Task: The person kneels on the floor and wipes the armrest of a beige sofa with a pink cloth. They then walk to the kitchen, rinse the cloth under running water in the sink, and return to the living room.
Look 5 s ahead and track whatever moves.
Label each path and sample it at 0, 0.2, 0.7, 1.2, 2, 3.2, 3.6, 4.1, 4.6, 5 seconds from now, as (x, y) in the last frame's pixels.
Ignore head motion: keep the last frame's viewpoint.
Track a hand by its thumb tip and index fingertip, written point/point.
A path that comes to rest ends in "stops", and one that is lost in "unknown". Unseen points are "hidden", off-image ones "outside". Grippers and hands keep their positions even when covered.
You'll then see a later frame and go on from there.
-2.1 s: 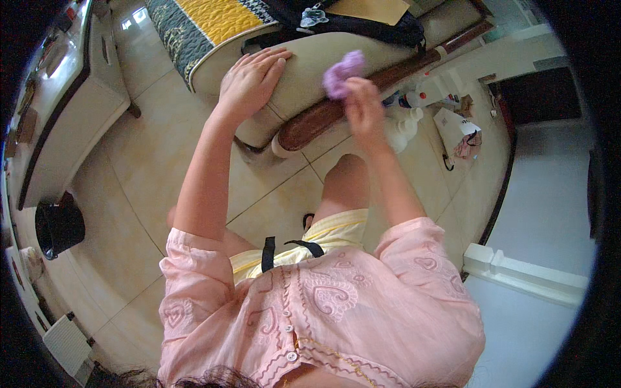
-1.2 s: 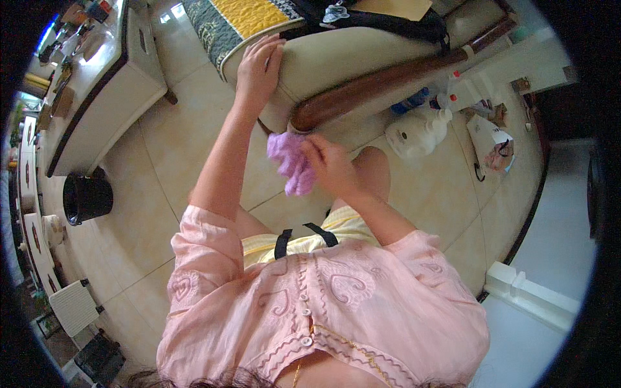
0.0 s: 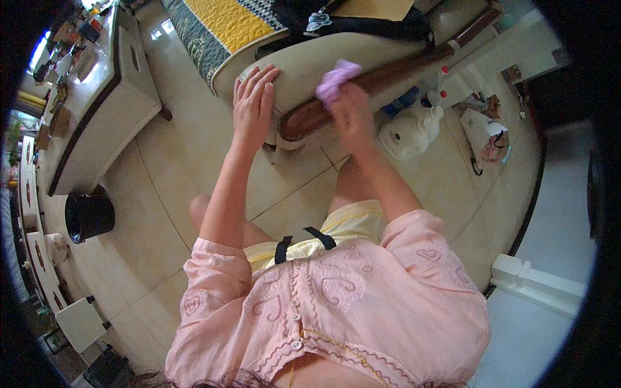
pink-purple cloth: (336, 81) (386, 65) (296, 112) (415, 59) (282, 108) (267, 88) (281, 98) (280, 125) (297, 109) (308, 105)
left hand: (270, 86)/(276, 72) (267, 86)/(275, 73) (264, 88)/(270, 74) (263, 86)/(270, 74) (260, 90)/(268, 78) (281, 107)/(281, 85) (284, 120)/(288, 100) (283, 150)/(298, 133) (301, 140)/(316, 121) (309, 136)/(326, 121)
right hand: (331, 108)/(332, 96) (379, 77)/(381, 71) (315, 124)/(313, 114) (410, 58)/(413, 57) (287, 142)/(284, 133) (316, 76)/(312, 58) stops

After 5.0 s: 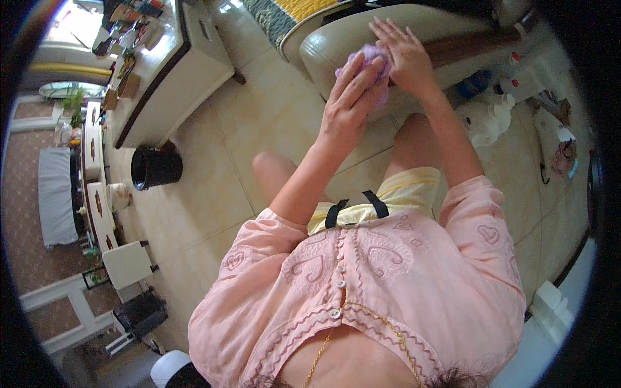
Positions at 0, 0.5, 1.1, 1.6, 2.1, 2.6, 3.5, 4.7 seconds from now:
pink-purple cloth: (368, 68) (348, 87) (441, 61) (450, 59) (448, 62) (450, 72) (456, 67) (478, 61)
left hand: (370, 100)/(385, 84) (341, 109)/(358, 97) (398, 76)/(408, 47) (390, 78)/(402, 48) (389, 78)/(399, 47) (448, 54)/(464, 40) (446, 52)/(464, 40) (451, 56)/(471, 44)
right hand: (378, 44)/(373, 25) (388, 47)/(383, 27) (416, 68)/(437, 53) (422, 59)/(448, 49) (413, 64)/(441, 55) (432, 69)/(450, 63) (442, 70)/(458, 61) (461, 65)/(478, 53)

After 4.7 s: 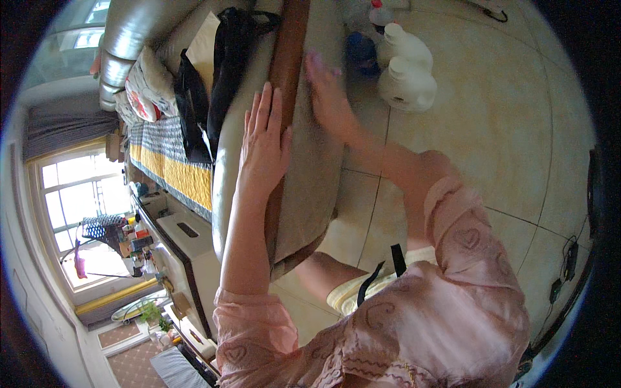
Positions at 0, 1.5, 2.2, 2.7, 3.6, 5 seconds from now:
pink-purple cloth: (316, 67) (306, 90) (306, 126) (315, 110) (303, 121) (293, 208)
left hand: (286, 128)/(277, 90) (281, 124)/(267, 93) (278, 121)/(266, 92) (276, 123)/(266, 93) (245, 112)/(234, 86) (258, 249)/(249, 233)
right hand: (315, 95)/(304, 64) (309, 121)/(298, 85) (304, 152)/(296, 121) (317, 138)/(312, 103) (307, 147)/(300, 113) (293, 221)/(288, 187)

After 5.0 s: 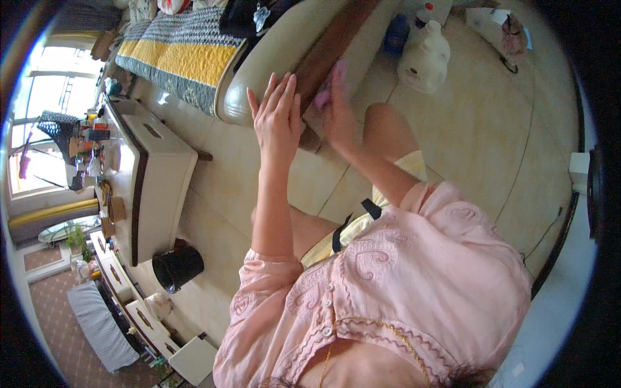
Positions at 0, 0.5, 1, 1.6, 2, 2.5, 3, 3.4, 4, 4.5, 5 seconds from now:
pink-purple cloth: (332, 85) (328, 92) (356, 82) (329, 17) (299, 51) (264, 186) (258, 153) (266, 63) (274, 99) (302, 66) (287, 109)
left hand: (296, 96)/(294, 77) (298, 97)/(298, 78) (298, 98)/(300, 86) (302, 98)/(304, 86) (271, 106)/(265, 92) (210, 169)/(210, 158) (246, 153)/(239, 139) (273, 83)/(270, 62) (281, 132)/(278, 114) (322, 89)/(322, 71) (286, 142)/(292, 133)
right hand: (325, 97)/(337, 66) (323, 103)/(334, 74) (353, 79)/(355, 57) (328, 35)/(325, 26) (300, 73)/(294, 66) (266, 167)/(256, 168) (264, 129)/(254, 124) (317, 31)/(310, 18) (320, 36)/(310, 21) stops

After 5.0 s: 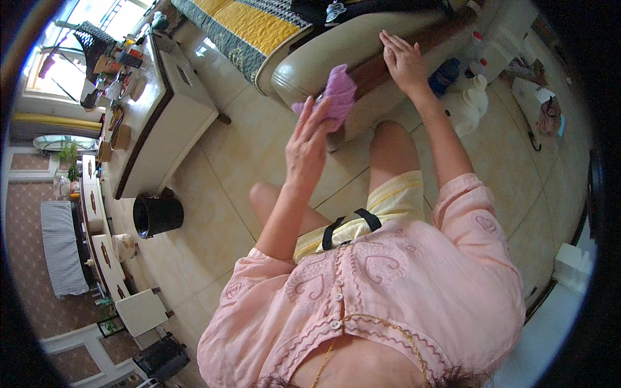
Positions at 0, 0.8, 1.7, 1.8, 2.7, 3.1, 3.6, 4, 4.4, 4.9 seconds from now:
pink-purple cloth: (332, 99) (304, 113) (294, 117) (274, 96) (295, 89) (311, 120) (328, 123) (325, 107) (334, 124) (335, 121)
left hand: (318, 128)/(328, 122) (312, 124)/(320, 104) (300, 122)/(294, 108) (281, 101)/(275, 89) (317, 104)/(303, 86) (329, 129)/(316, 113) (337, 136)/(330, 122) (336, 123)/(328, 106) (340, 138)/(335, 124) (342, 131)/(336, 116)
right hand: (384, 49)/(381, 34) (383, 49)/(380, 35) (324, 50)/(321, 38) (326, 49)/(322, 38) (334, 41)/(326, 34) (334, 38)/(327, 32) (335, 37)/(328, 31) (335, 36)/(329, 31) (336, 33)/(329, 29) (337, 29)/(331, 26)

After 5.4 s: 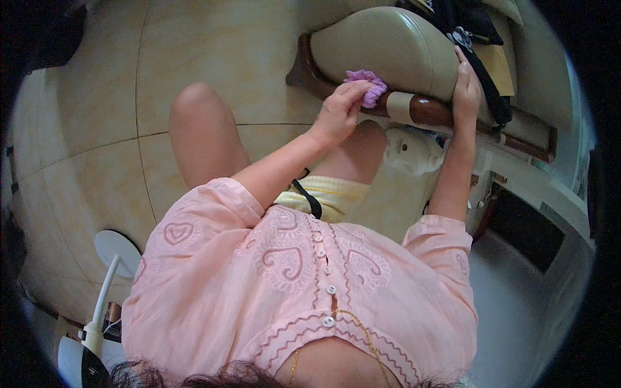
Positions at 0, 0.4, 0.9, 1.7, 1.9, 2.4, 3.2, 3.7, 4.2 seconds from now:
pink-purple cloth: (367, 86) (345, 90) (334, 83) (324, 84) (351, 85) (348, 88) (360, 93) (403, 96) (365, 94)
left hand: (357, 99)/(370, 86) (347, 112)/(357, 94) (341, 108)/(338, 86) (329, 107)/(326, 87) (353, 109)/(352, 85) (352, 113)/(352, 86) (367, 116)/(368, 88) (406, 121)/(410, 88) (374, 117)/(371, 86)
right hand: (465, 64)/(457, 49) (465, 63)/(455, 47) (450, 54)/(447, 38) (443, 50)/(444, 36) (433, 65)/(437, 42) (383, 72)/(387, 49) (401, 75)/(397, 52) (475, 105)/(421, 49) (455, 105)/(408, 53)

